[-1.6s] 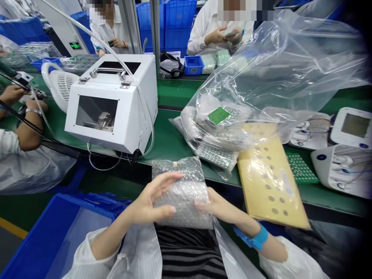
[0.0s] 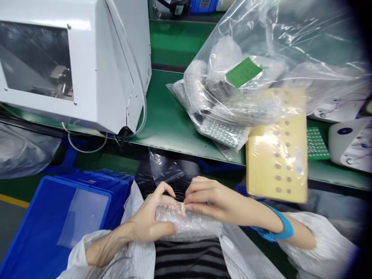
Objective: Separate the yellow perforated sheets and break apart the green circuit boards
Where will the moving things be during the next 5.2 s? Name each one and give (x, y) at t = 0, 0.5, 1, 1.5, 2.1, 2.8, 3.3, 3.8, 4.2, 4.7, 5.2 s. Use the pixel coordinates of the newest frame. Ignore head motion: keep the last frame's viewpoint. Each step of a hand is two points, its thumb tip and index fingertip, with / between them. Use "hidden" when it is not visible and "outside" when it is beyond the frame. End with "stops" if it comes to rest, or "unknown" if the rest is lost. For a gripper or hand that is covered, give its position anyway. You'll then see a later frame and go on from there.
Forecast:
bubble-wrapped package: (188, 222) (185, 227) (186, 230) (184, 224) (186, 220) (184, 220) (183, 223) (185, 222) (187, 225) (182, 225) (182, 226)
left hand: (180, 230)/(177, 202) (178, 214)/(168, 193) (176, 227)/(174, 201) (188, 231)/(178, 193) (181, 229)/(182, 231) (178, 234)/(179, 238) (178, 236)/(180, 238) (176, 235)/(178, 233) (179, 230)/(175, 210) (174, 212)/(165, 191) (178, 221)/(173, 198)
right hand: (190, 210)/(184, 212) (186, 215)/(183, 218) (189, 218)/(192, 223) (189, 215)/(187, 216) (205, 243)/(197, 245) (194, 231)/(192, 235) (202, 231)/(195, 235) (214, 235)/(211, 249) (196, 201)/(191, 208) (183, 201)/(180, 201) (185, 203)/(182, 203)

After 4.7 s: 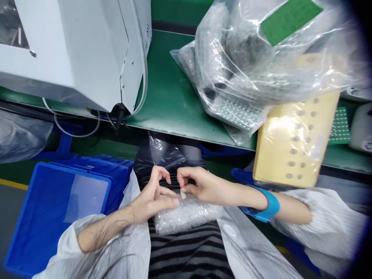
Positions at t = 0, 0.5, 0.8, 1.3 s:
left hand: (179, 202)/(168, 179) (182, 211)/(176, 186) (183, 223)/(174, 193) (171, 241)/(184, 204)
right hand: (187, 188)/(185, 188) (190, 190)/(187, 191) (188, 198)/(185, 198) (181, 185)/(186, 180)

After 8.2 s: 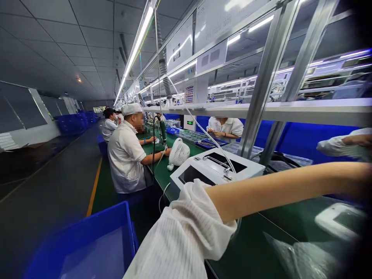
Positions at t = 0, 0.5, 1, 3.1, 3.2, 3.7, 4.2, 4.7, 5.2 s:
large clear bag of wrapped parts with green label: (314, 260) outside outside outside stops

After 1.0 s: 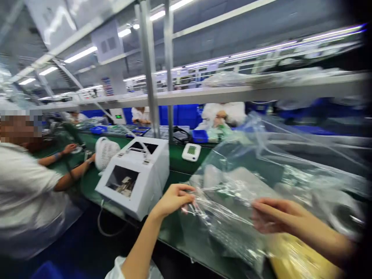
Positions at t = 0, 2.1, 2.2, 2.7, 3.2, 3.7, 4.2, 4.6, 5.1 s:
large clear bag of wrapped parts with green label: (250, 194) (240, 187) stops
pack of yellow perforated sheets: (296, 260) (296, 260) (296, 260) (296, 260) outside outside outside outside outside
right hand: (253, 207)/(257, 219) outside outside outside outside unknown

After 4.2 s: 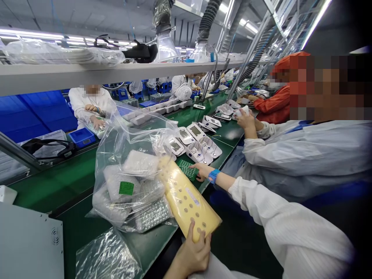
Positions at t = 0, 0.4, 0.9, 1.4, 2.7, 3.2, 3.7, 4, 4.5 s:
pack of yellow perforated sheets: (187, 201) (187, 200) (188, 200) (185, 199) (192, 191) (193, 193) (190, 200) (189, 203) (188, 205)
left hand: (208, 250)/(209, 241) (207, 250)/(210, 244) (208, 250)/(208, 241) (212, 233)/(211, 221) (199, 191)/(198, 198) (200, 189)/(198, 197) (202, 190)/(199, 198) (200, 189)/(197, 199) (199, 190)/(197, 199)
right hand: (189, 163)/(190, 164) (189, 164)/(190, 167) (185, 166)/(186, 168) (197, 182)/(198, 186) (184, 181)/(183, 171) (183, 177)/(185, 171) (183, 179)/(188, 161) (183, 178)/(188, 162) (188, 178)/(193, 164)

